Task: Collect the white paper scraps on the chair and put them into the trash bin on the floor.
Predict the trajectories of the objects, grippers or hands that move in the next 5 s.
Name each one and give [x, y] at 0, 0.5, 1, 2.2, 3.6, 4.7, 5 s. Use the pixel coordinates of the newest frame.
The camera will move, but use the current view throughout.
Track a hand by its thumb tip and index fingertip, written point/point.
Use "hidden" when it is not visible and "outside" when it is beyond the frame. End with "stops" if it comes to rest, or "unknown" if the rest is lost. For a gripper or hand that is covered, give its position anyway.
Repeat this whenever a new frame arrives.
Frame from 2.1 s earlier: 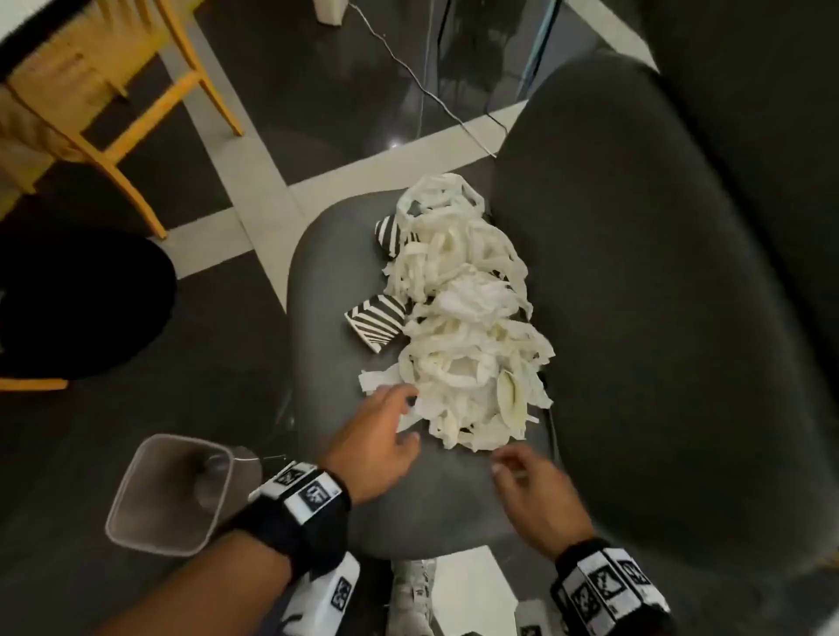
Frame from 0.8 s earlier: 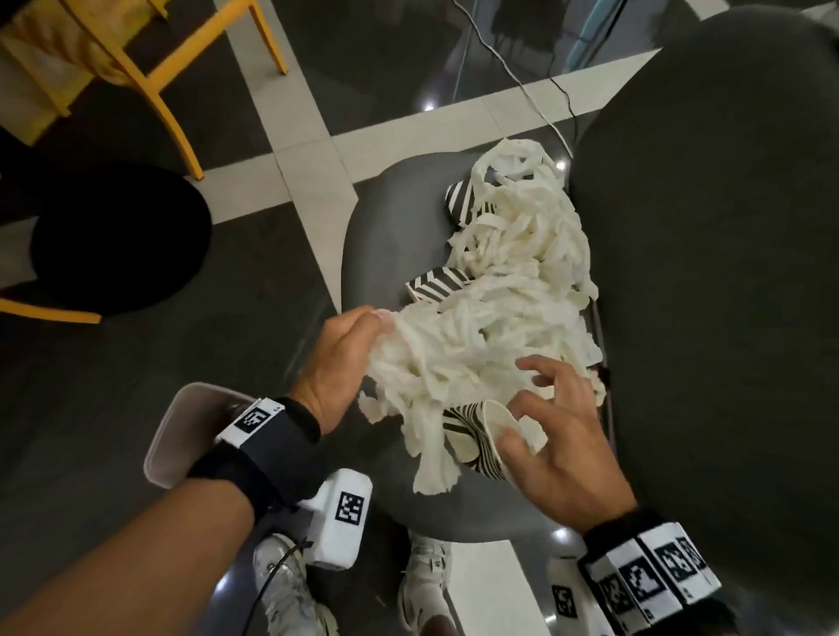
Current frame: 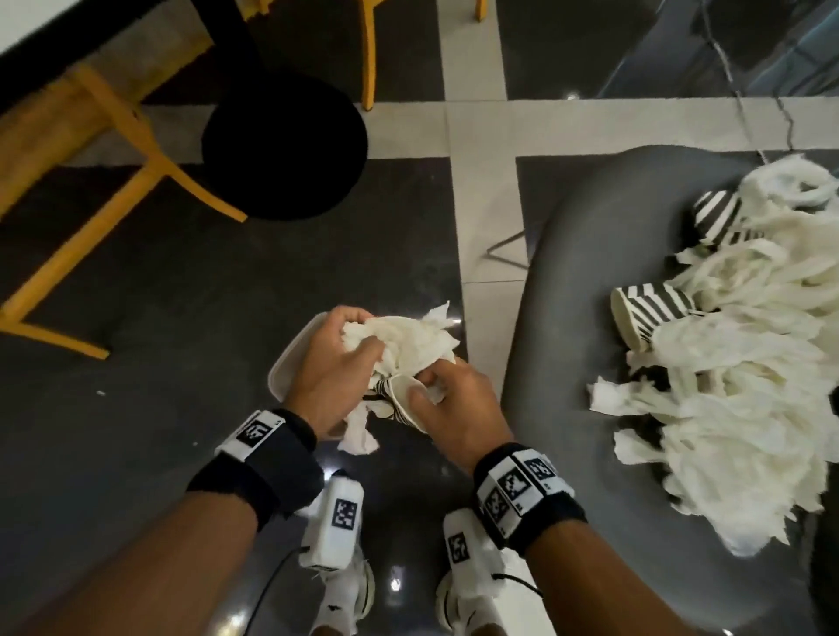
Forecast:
white paper scraps with striped cup: [396, 365] [309, 367] [332, 375] hidden hidden hidden hidden
white paper scraps with striped cup: [682, 334] [682, 334] [682, 334] [660, 345] [337, 359] [345, 367] [345, 367]
white paper scraps with translucent plastic: hidden hidden hidden hidden hidden [757, 451] [762, 486]
left hand: [378, 341]/[378, 320] [296, 375]/[286, 361] [312, 364]/[315, 353] [641, 340]/[654, 323] [313, 355]/[317, 346] [570, 390]/[573, 379] [724, 534]/[753, 460]
right hand: [402, 389]/[415, 394] [331, 378]/[328, 366] [358, 378]/[348, 364] [754, 373]/[748, 371] [324, 357]/[344, 339] [633, 399]/[625, 386] [792, 464]/[785, 435]

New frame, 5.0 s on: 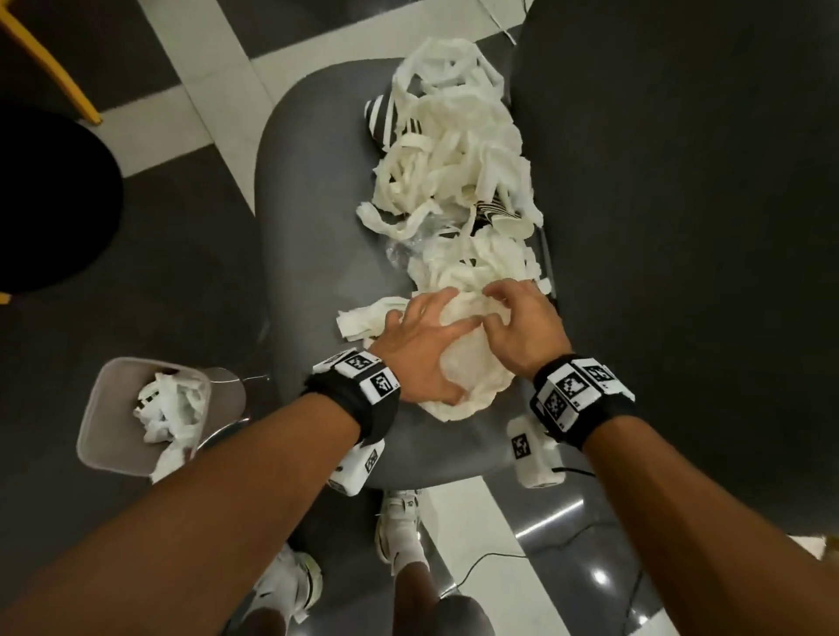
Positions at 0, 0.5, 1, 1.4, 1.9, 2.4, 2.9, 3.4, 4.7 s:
white paper scraps with translucent plastic: [461, 348] [416, 345] [364, 366] [360, 384] [262, 377] [95, 418] [166, 406] [162, 416] [152, 418]
small wad of white paper scraps: [475, 260] [475, 260] [475, 260] [475, 260] [475, 260] hidden hidden hidden [480, 290]
left hand: [460, 397]/[475, 325] [356, 295]/[365, 296] [363, 334]/[342, 305] [365, 421]/[358, 367] [245, 382]/[251, 355] [56, 419]/[56, 404] [136, 432]/[136, 415] [115, 435]/[107, 416] [479, 347]/[470, 304]
right hand: [487, 317]/[484, 295] [475, 338]/[480, 301] [429, 415]/[399, 324] [393, 371]/[380, 358] [280, 370]/[287, 372] [112, 403]/[118, 397] [151, 427]/[156, 418] [148, 412]/[135, 375] [518, 331]/[524, 302]

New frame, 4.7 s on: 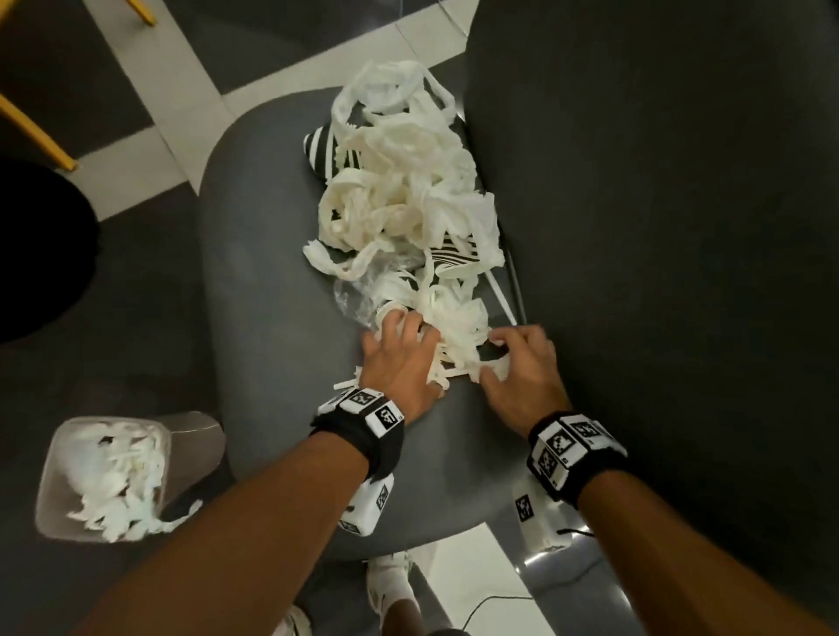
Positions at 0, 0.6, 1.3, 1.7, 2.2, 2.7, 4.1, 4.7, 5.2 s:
small wad of white paper scraps: [439, 328] [386, 405] [328, 410] [126, 457] [129, 469] [101, 473] [115, 479] stops
paper strips with striped cup and plastic wrap: [406, 190] [406, 190] [406, 190] [406, 190] hidden hidden [408, 243] [374, 328] [310, 375]
left hand: [442, 390]/[432, 342] [372, 433]/[376, 427] [304, 445]/[298, 426] [97, 491]/[69, 469] [100, 507]/[65, 481] [42, 493]/[45, 470] [350, 337]/[343, 265] [334, 371]/[338, 364] [272, 444]/[243, 371]
right hand: [482, 371]/[488, 338] [385, 421]/[374, 378] [312, 429]/[299, 408] [102, 478]/[114, 467] [136, 476]/[144, 452] [64, 490]/[76, 441] [432, 328]/[443, 288] [373, 390]/[363, 354] [255, 455]/[256, 407]

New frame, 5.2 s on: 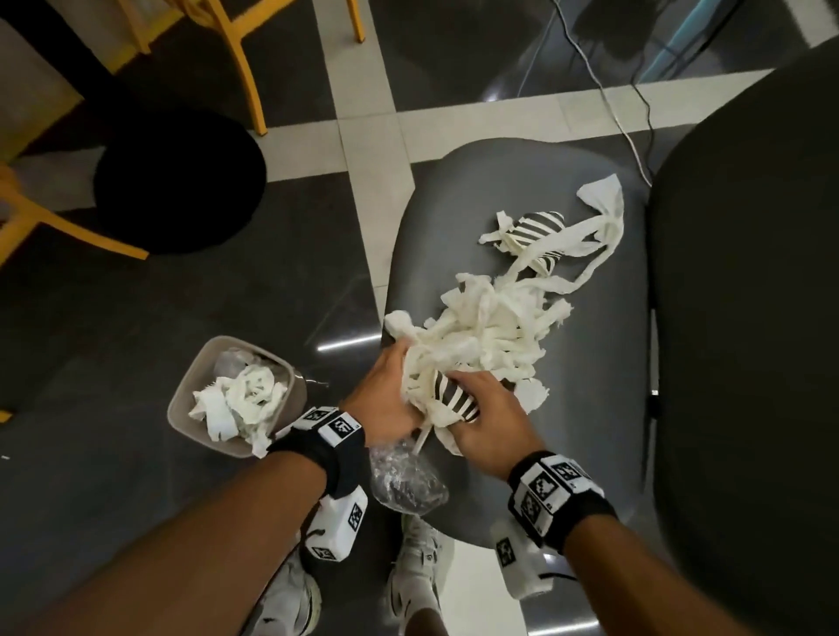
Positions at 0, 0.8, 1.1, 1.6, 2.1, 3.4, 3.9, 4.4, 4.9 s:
paper strips with striped cup and plastic wrap: [459, 367] [451, 365] [438, 363] [269, 383] [270, 382] [269, 398] [243, 393] [238, 391] [237, 366]
small beige trash bin: [233, 396] [233, 396] [233, 396] [233, 396] [233, 396] [237, 403] [218, 393] [212, 392] [209, 374]
left hand: [441, 412]/[425, 344] [429, 385]/[438, 376] [437, 363]/[440, 349] [229, 380]/[226, 368] [227, 388]/[225, 366] [176, 415]/[184, 407] [164, 430]/[165, 424] [163, 428]/[162, 423] [164, 411]/[160, 406]
right hand: [438, 415]/[441, 377] [462, 400]/[453, 335] [426, 379]/[440, 378] [212, 404]/[233, 393] [231, 386]/[237, 369] [248, 386]/[255, 387] [217, 415]/[201, 383] [218, 401]/[211, 379] [312, 401]/[313, 382]

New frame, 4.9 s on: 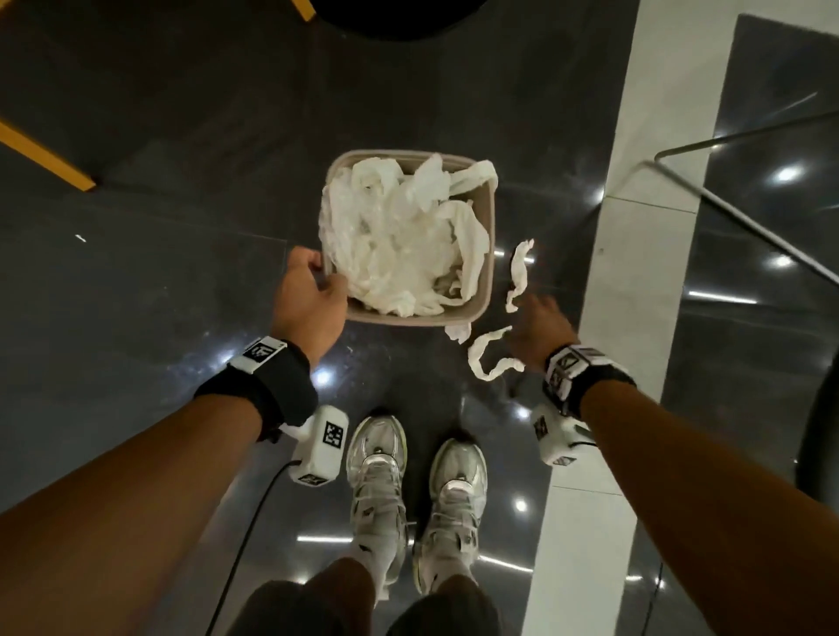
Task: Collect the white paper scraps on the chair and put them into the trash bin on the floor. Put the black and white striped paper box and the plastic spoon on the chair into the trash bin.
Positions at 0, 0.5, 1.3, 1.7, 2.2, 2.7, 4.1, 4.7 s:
paper strips with striped cup and plastic wrap: [404, 236] [405, 222] [403, 223] [402, 228] [420, 235] [411, 263] [428, 312] [447, 304]
small beige trash bin: [408, 240] [411, 230] [409, 230] [409, 231] [422, 247] [424, 285] [447, 311] [448, 304]
loose white paper strips: [519, 275] [519, 275] [507, 265] [501, 260] [352, 279] hidden hidden hidden
left hand: [334, 273]/[326, 262] [324, 250]/[322, 247] [332, 250]/[333, 252] [341, 257]/[338, 256] [359, 295]/[357, 291] [352, 313]/[353, 314] [369, 324]/[342, 296] outside
right hand: [510, 332]/[512, 305] [476, 355]/[476, 352] [449, 310]/[464, 298] [506, 269]/[505, 268] [400, 314]/[391, 309] [450, 259]/[459, 227] [461, 317]/[462, 285] outside

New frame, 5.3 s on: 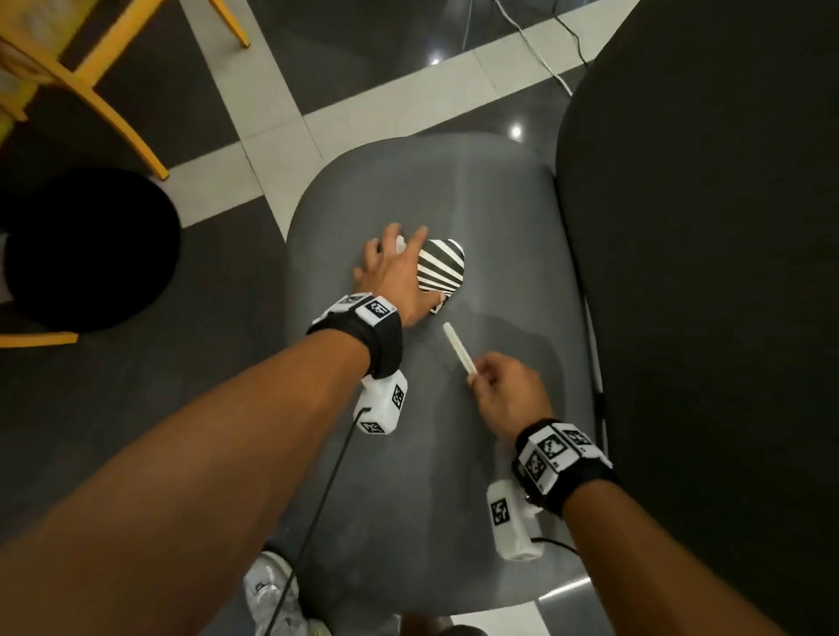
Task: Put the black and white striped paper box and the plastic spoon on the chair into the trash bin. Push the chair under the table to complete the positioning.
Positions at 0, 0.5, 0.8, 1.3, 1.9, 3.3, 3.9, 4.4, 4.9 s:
black and white striped paper box: [439, 268] [320, 359] [127, 487] [159, 490] [180, 477] stops
white plastic spoon: [464, 357] [409, 363] [188, 443] [149, 467] [109, 492] hidden hidden hidden hidden
left hand: [440, 297]/[423, 233] [324, 381]/[318, 349] [136, 509]/[103, 483] [154, 514]/[135, 500] [80, 573]/[89, 553] outside outside outside outside
right hand: [470, 379]/[472, 381] [411, 372]/[407, 373] [194, 456]/[184, 456] [186, 500]/[194, 470] [174, 556]/[184, 545] outside outside outside outside

